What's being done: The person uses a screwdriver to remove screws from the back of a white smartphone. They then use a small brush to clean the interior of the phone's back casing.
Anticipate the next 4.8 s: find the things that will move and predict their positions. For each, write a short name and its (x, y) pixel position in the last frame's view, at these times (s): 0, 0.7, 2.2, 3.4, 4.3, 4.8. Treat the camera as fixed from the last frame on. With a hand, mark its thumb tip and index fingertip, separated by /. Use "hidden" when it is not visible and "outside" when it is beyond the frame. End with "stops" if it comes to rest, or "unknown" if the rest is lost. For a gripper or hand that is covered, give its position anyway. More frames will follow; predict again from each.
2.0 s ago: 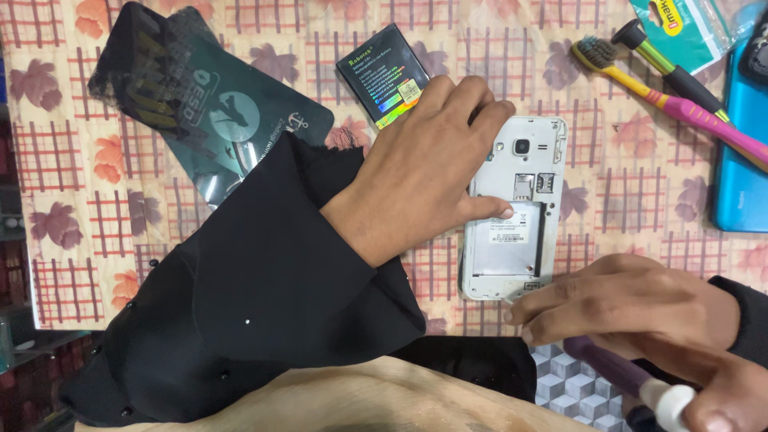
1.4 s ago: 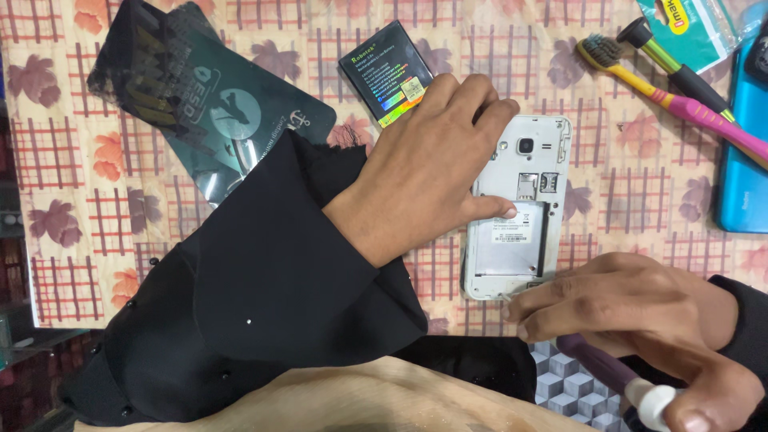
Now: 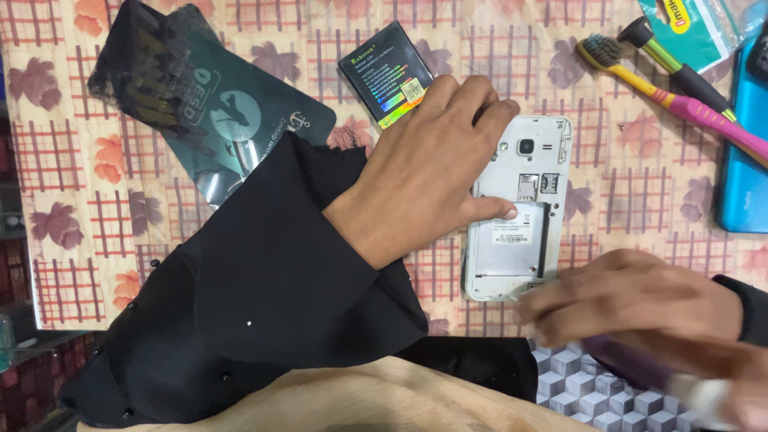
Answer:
white smartphone body: (518, 208) (582, 173) (601, 54) (542, 140) (612, 109) (627, 206)
purple screwdriver with white cap: (630, 362) (763, 152) outside (561, 267) (765, 297) outside
left hand: (502, 213)/(507, 110) (568, 185)/(554, 118) (573, 110)/(545, 71) (544, 132)/(519, 87) (583, 135)/(549, 84) (590, 206)/(595, 213)
right hand: (680, 370)/(567, 337) (743, 206)/(739, 203) outside (539, 271)/(560, 222) (650, 261)/(731, 233) (728, 332)/(748, 325)

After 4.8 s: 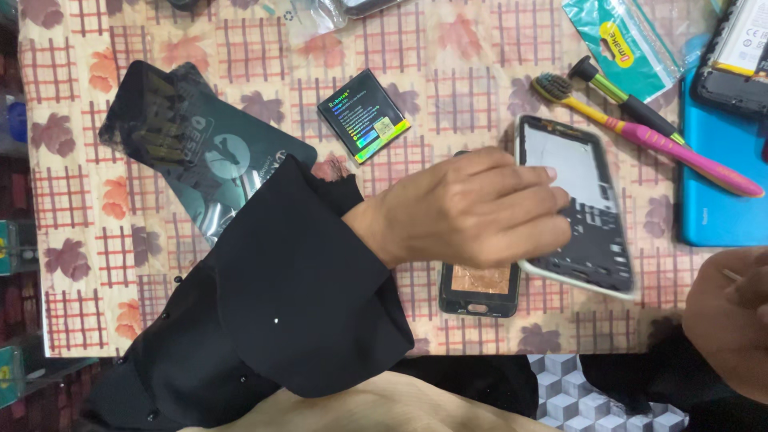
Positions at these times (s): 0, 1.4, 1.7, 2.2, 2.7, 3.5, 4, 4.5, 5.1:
white smartphone body: (576, 206) (502, 85) (512, 86) (505, 100) (494, 99) (525, 106) (543, 107) (516, 97) (515, 101)
purple screwdriver with white cap: (746, 286) (566, 246) (626, 157) (622, 140) (718, 142) (668, 183) (704, 182) (588, 265) (561, 254)
left hand: (546, 210)/(550, 215) (496, 100)/(473, 58) (506, 105)/(475, 68) (496, 108)/(476, 64) (485, 97)/(456, 45) (530, 216)/(514, 187) (532, 218)/(513, 193) (527, 207)/(513, 178) (528, 207)/(512, 182)
right hand: (697, 324)/(714, 315) (553, 259)/(543, 232) (585, 179)/(603, 163) (593, 159)/(612, 130) (653, 153)/(666, 144) (560, 201)/(644, 205) (595, 185)/(649, 193) (546, 268)/(553, 198) (554, 213)/(567, 198)

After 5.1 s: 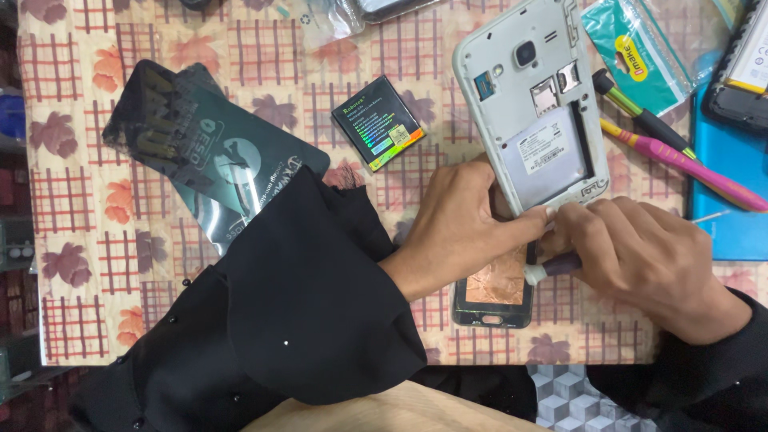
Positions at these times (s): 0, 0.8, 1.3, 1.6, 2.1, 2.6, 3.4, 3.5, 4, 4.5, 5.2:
white smartphone body: (532, 108) (529, 107) (522, 103) (529, 107) (535, 110) (528, 110) (528, 113) (525, 113) (524, 109) (577, 138) (547, 212)
purple screwdriver with white cap: (569, 263) (569, 258) (597, 265) (582, 260) (562, 255) (637, 254) (588, 261) (646, 245) (630, 185) (661, 154) (640, 247)
left hand: (540, 216)/(524, 189) (540, 211)/(528, 187) (543, 206)/(529, 177) (544, 209)/(527, 185) (543, 210)/(520, 188) (544, 212)/(524, 176) (545, 212)/(526, 179) (546, 208)/(525, 174) (547, 206)/(525, 173) (547, 237)/(529, 204) (575, 234)/(566, 203)
right hand: (563, 221)/(578, 207) (583, 219)/(584, 208) (561, 239)/(577, 208) (575, 247)/(579, 204) (551, 241)/(575, 208) (594, 266)/(623, 199) (573, 241)/(588, 210) (600, 239)/(615, 201) (608, 191)/(611, 151) (622, 169)/(608, 147) (572, 248)/(576, 246)

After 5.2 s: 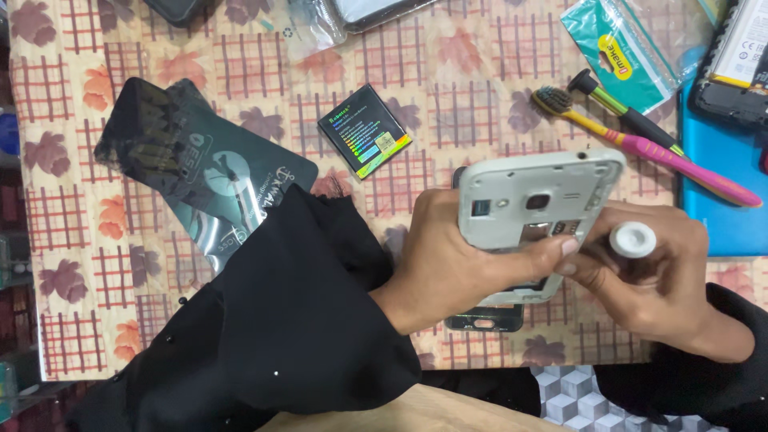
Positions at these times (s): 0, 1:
white smartphone body: (532, 226) (510, 217)
purple screwdriver with white cap: (630, 254) (655, 298)
left hand: (560, 249)/(552, 215) (538, 224)/(521, 210)
right hand: (562, 256)/(567, 254) (655, 337)/(673, 310)

